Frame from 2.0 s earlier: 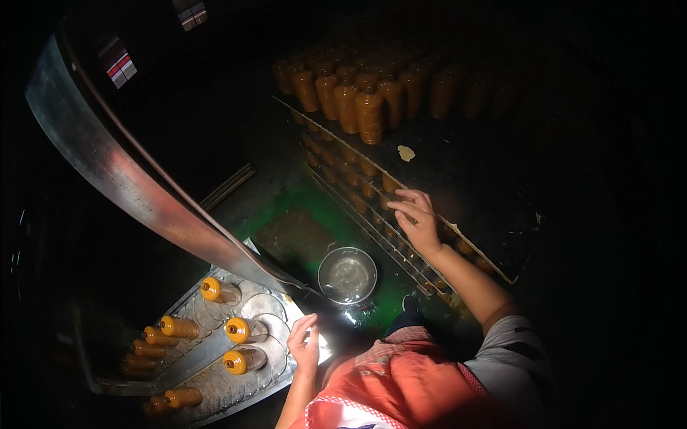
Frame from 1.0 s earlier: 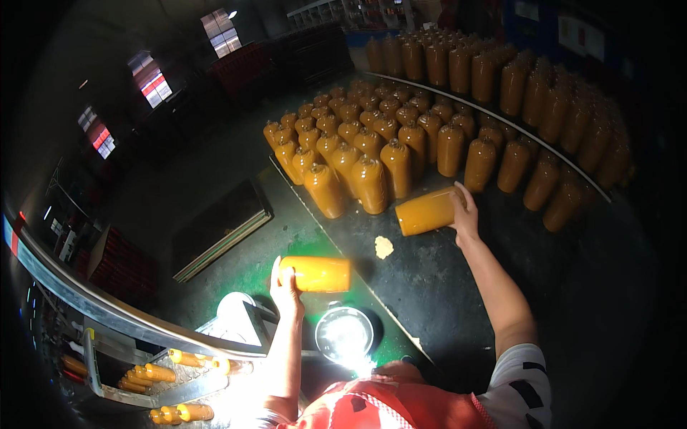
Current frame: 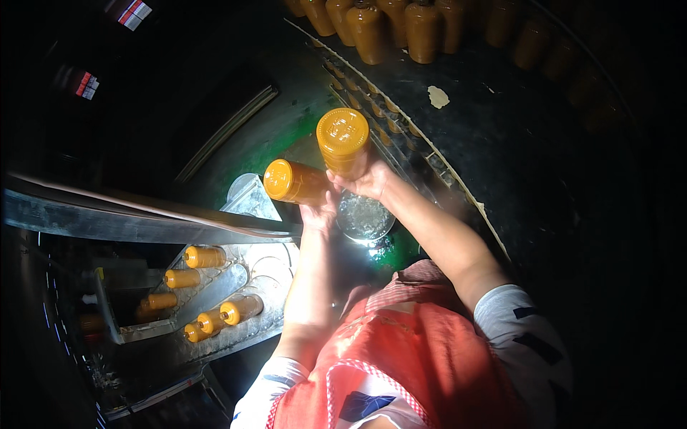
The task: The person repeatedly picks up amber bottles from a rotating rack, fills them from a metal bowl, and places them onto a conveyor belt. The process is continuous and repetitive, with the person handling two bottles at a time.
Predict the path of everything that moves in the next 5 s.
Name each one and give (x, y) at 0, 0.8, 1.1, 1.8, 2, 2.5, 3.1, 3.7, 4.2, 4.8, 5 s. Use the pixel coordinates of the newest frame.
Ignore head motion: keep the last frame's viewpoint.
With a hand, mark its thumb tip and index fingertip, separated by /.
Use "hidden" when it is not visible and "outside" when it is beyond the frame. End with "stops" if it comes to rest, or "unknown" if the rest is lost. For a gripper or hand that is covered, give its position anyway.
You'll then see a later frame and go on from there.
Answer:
amber bottle: (297, 182) (298, 328) (238, 326) (250, 288) (250, 288) (250, 288) hidden hidden hidden hidden hidden
amber bottle: (345, 143) (352, 276) (300, 307) (202, 266) (168, 296) hidden hidden hidden hidden hidden hidden
amber bottle: hidden hidden hidden hidden hidden (516, 4) (545, 40) (485, 76) (334, 138) (299, 182) (298, 271)
amber bottle: hidden hidden hidden hidden hidden hidden (607, 109) (583, 152) (415, 122) (389, 150) (398, 205)
left hand: (296, 184)/(317, 172) (241, 349)/(248, 338) (207, 346)/(198, 344) (251, 387)/(247, 382) (236, 369)/(232, 363) (388, 173)/(395, 152) (545, 45)/(547, 29) (458, 56)/(444, 41) (320, 144)/(345, 143) (300, 185)/(324, 175) (280, 257)/(297, 247)
right hand: (357, 137)/(330, 155) (351, 246)/(339, 255) (297, 266)/(291, 260) (204, 271)/(194, 263) (191, 304)/(179, 297) (553, 105)/(554, 84) (603, 100)/(608, 90) (610, 163)/(610, 152) (435, 127)/(407, 121) (403, 148)/(370, 153) (406, 197)/(377, 201)

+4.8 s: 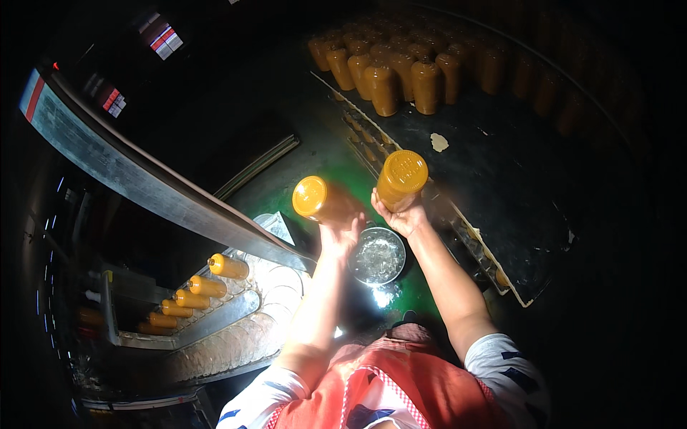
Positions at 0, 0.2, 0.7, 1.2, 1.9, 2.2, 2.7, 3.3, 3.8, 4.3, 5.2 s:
amber bottle: (324, 202) (314, 282) (219, 345) (226, 341) hidden hidden hidden hidden hidden hidden hidden
amber bottle: (400, 180) (407, 229) (235, 331) (243, 323) hidden hidden hidden hidden hidden hidden hidden
amber bottle: (383, 89) (383, 89) (383, 89) (383, 89) (385, 86) (381, 104) (326, 191) (333, 230) (257, 339) (241, 329) hidden
amber bottle: (426, 86) (426, 86) (426, 86) (426, 86) (427, 84) (438, 90) (383, 144) (390, 188) (296, 318) (261, 313) hidden
left hand: (324, 206)/(345, 200) (298, 268)/(315, 262) (227, 344)/(217, 336) (231, 343)/(229, 337) (399, 76)/(392, 58) (379, 90)/(370, 78) (323, 189)/(341, 184) (325, 220)/(342, 215) (235, 335)/(230, 329) (232, 335)/(226, 329) (423, 67)/(418, 50)
right hand: (412, 179)/(385, 183) (414, 222)/(389, 225) (235, 337)/(227, 327) (271, 306)/(260, 302) (418, 79)/(414, 62) (436, 83)/(435, 65) (396, 129)/(377, 136) (386, 174)/(367, 183) (288, 309)/(283, 297) (264, 325)/(253, 319) (441, 68)/(441, 55)

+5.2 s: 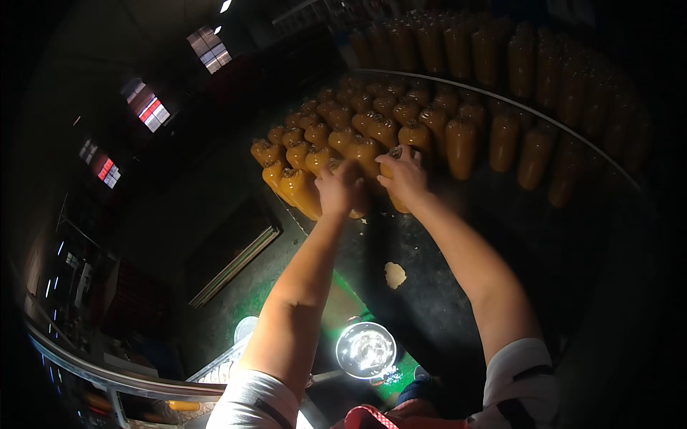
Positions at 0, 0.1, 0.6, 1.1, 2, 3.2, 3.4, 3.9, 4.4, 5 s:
amber bottle: (346, 188) (342, 188) (301, 312) (282, 342) outside outside outside hidden hidden hidden
amber bottle: (400, 180) (398, 180) (362, 267) (315, 318) (314, 421) (234, 401) (234, 401) hidden hidden hidden
amber bottle: (416, 147) (416, 147) (416, 147) (416, 147) (416, 147) (416, 147) (416, 147) (416, 147) (437, 160) (328, 314)
amber bottle: (535, 158) (535, 158) (535, 158) hidden hidden hidden hidden (560, 174) (570, 179) (371, 319)
left hand: (361, 183)/(352, 160) (354, 185)/(344, 164) (271, 313)/(285, 306) (279, 344)/(298, 336) outside outside (284, 424)/(283, 420) (449, 156)/(449, 129) (456, 154)/(451, 136) (285, 331)/(303, 327)
right hand: (382, 180)/(380, 160) (383, 180)/(380, 161) (393, 249)/(381, 246) (319, 315)/(301, 324) (306, 409)/(297, 408) (223, 409)/(214, 401) (310, 405)/(297, 396) (554, 162)/(559, 143) (565, 178)/(571, 159) (423, 309)/(404, 298)

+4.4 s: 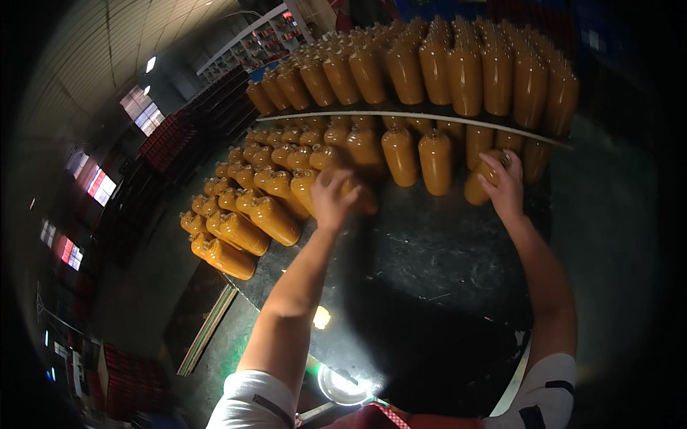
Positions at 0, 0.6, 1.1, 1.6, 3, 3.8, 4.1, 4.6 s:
amber bottle: (352, 193) (300, 344) (274, 381) outside outside hidden hidden hidden
amber bottle: (486, 178) (302, 369) (281, 385) outside outside hidden hidden hidden
amber bottle: (228, 258) (228, 258) (228, 258) (228, 258) (228, 258) (233, 258) (246, 293) (266, 369)
amber bottle: hidden hidden hidden hidden hidden (317, 194) (334, 227) (273, 337)
left hand: (355, 190)/(346, 175) (252, 384)/(267, 377) (261, 404)/(273, 397) outside outside (236, 248)/(223, 236) (230, 291)/(218, 282) (251, 378)/(265, 370)
right hand: (484, 175)/(485, 154) (342, 353)/(332, 342) (295, 378)/(283, 380) outside (284, 379)/(270, 370) (304, 197)/(296, 182) (335, 213)/(337, 194) (281, 335)/(271, 335)

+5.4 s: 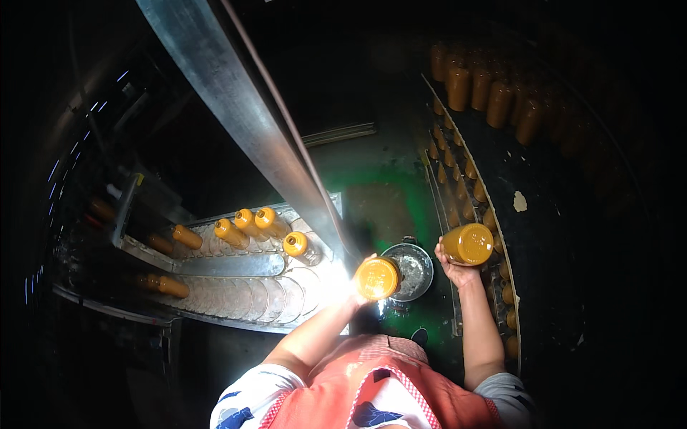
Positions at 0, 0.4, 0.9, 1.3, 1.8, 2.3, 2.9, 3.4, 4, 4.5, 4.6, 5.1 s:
amber bottle: (377, 278) (258, 317) (226, 294) (241, 290) hidden hidden hidden hidden hidden hidden hidden hidden
amber bottle: (467, 245) (381, 306) (251, 290) (272, 281) hidden hidden hidden hidden hidden hidden hidden hidden
amber bottle: (524, 109) (524, 109) (524, 109) (524, 109) (524, 109) (526, 106) (444, 175) (394, 190) (395, 279) (214, 312) (217, 306) (201, 300)
amber bottle: hidden hidden hidden hidden (610, 185) (617, 189) (534, 187) (460, 189) (472, 245) (401, 313) (367, 313) (204, 308)
left hand: (370, 254)/(388, 260) (233, 299)/(240, 293) (238, 294)/(231, 283) (253, 297)/(253, 290) (459, 150)/(464, 129) (532, 106)/(534, 91) (428, 154)/(437, 160) (388, 193)/(410, 195) (382, 262)/(398, 269) (194, 303)/(194, 294) (207, 301)/(200, 291) (212, 323)/(211, 317)
right hand: (464, 237)/(443, 237) (403, 284)/(390, 275) (249, 300)/(240, 288) (356, 271)/(348, 260) (607, 170)/(614, 161) (619, 181)/(626, 173) (563, 194)/(543, 183) (467, 188)/(444, 188) (468, 244)/(445, 239) (398, 306)/(384, 293) (371, 300)/(357, 290) (206, 297)/(209, 277)

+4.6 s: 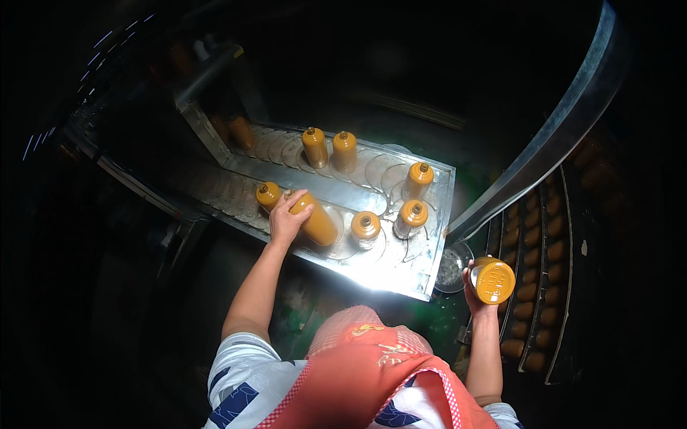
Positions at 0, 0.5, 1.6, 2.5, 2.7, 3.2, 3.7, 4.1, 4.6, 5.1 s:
amber bottle: (312, 219) (294, 204) hidden hidden hidden hidden hidden hidden hidden hidden
amber bottle: (491, 280) (339, 215) hidden hidden hidden hidden hidden hidden hidden hidden
amber bottle: hidden hidden hidden (589, 166) (587, 167) (570, 183) (509, 188) (508, 190) (455, 250) (327, 233)
amber bottle: hidden hidden hidden (626, 259) (626, 259) (616, 255) (572, 208) (552, 216) (525, 284) (447, 260)
left hand: (310, 207)/(306, 193) (296, 236)/(296, 229) (434, 267)/(442, 263) (596, 171)/(599, 159) (594, 172)/(598, 161) (578, 171)/(572, 162) (510, 189)/(513, 199) (510, 189)/(521, 200) (462, 236)/(474, 245) (322, 223)/(314, 210)
right hand: (500, 270)/(490, 257) (365, 202)/(368, 181) (516, 234)/(514, 223) (628, 252)/(634, 248) (627, 253)/(633, 248) (627, 262)/(627, 261) (580, 218)/(571, 206) (555, 220)/(544, 209) (529, 278)/(515, 269) (479, 252)/(473, 239)

